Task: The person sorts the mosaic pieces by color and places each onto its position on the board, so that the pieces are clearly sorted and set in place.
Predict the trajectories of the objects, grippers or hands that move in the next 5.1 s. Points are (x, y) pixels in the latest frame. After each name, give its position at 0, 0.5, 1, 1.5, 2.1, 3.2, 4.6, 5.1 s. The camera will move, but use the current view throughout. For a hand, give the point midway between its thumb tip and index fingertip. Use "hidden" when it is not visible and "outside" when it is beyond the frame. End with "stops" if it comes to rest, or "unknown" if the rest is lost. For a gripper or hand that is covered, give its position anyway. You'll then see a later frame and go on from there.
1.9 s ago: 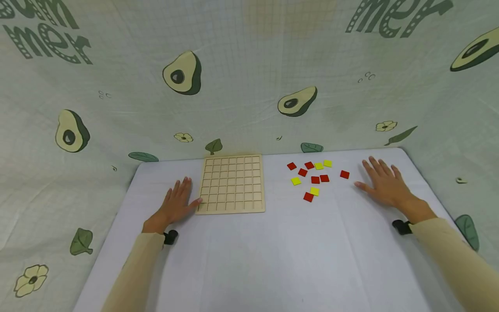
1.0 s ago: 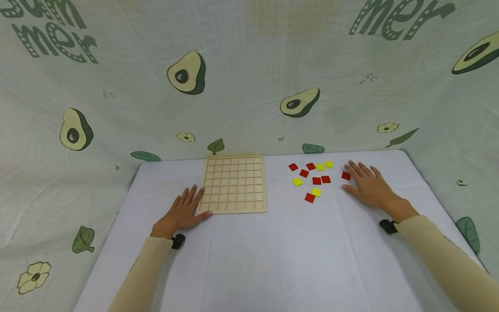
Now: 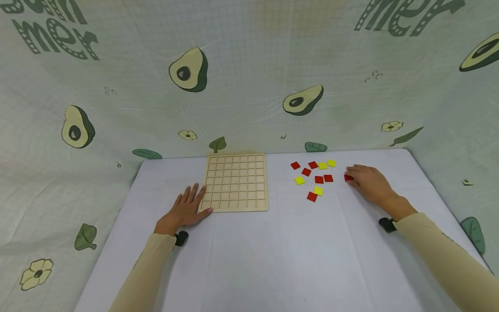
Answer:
red square mosaic tile: (349, 178) (348, 178) (336, 175) (314, 176) (290, 175) (249, 181) (211, 177) (208, 179)
right hand: (353, 179) (352, 180) (343, 177) (321, 177) (291, 181) (247, 184) (208, 179) (207, 182)

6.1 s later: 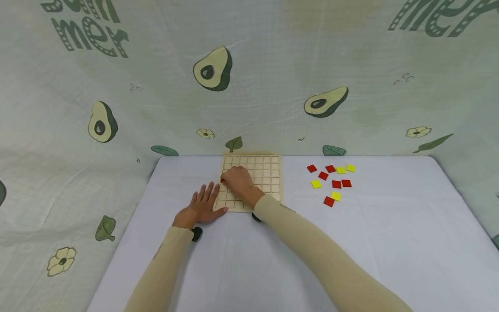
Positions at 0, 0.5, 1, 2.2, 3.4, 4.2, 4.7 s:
right hand: (224, 183) (224, 184) (232, 188) (324, 204) (331, 213) (328, 216) (325, 214)

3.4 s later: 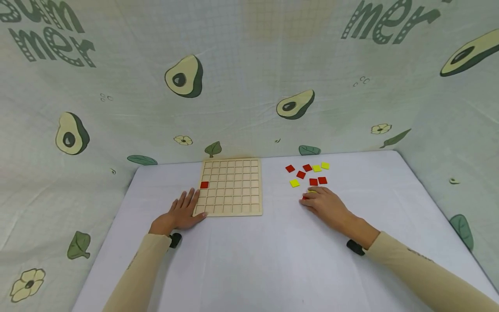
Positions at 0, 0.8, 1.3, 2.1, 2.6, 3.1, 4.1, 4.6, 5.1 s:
red square mosaic tile: (306, 198) (303, 203) (300, 200) (280, 191) (266, 189) (248, 188) (211, 183) stops
right hand: (307, 208) (305, 211) (302, 209) (279, 200) (266, 197) (248, 193) (208, 186) stops

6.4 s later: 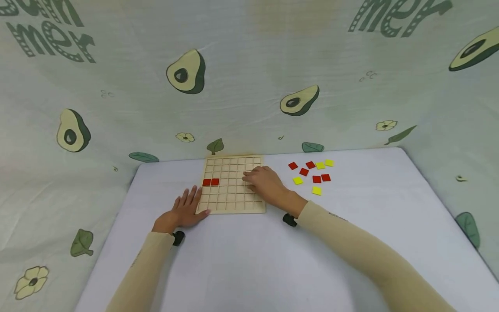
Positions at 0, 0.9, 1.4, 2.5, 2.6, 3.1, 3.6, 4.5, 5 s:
red square mosaic tile: (326, 178) (326, 178) (326, 178) (326, 179) (326, 179) (325, 180) (321, 175) (295, 178) (267, 181)
right hand: (246, 185) (307, 181) (330, 180) (327, 182) (327, 181) (328, 183) (326, 179) (297, 181) (267, 183)

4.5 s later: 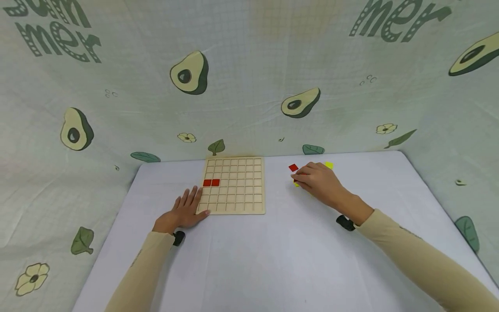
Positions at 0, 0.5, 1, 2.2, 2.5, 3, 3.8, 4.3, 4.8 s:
red square mosaic tile: (296, 179) (267, 182) (243, 182) (222, 180) stops
right hand: (297, 182) (267, 184) (241, 184) (222, 184) (221, 183) (220, 184) (218, 187) (231, 186) (272, 179)

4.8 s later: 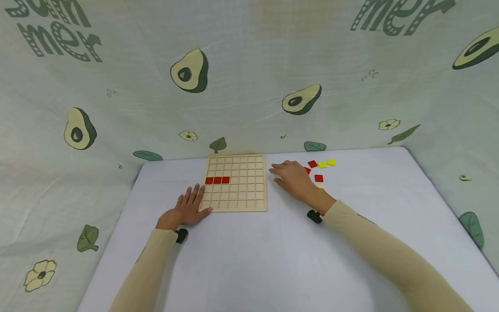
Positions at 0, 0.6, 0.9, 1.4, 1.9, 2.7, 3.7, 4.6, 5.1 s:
red square mosaic tile: (307, 171) (307, 171) (307, 171) (306, 172) (305, 174) (302, 171) (247, 177) (234, 179) (232, 179)
right hand: (274, 176) (310, 174) (312, 175) (308, 175) (307, 176) (304, 172) (247, 180) (232, 181) (232, 182)

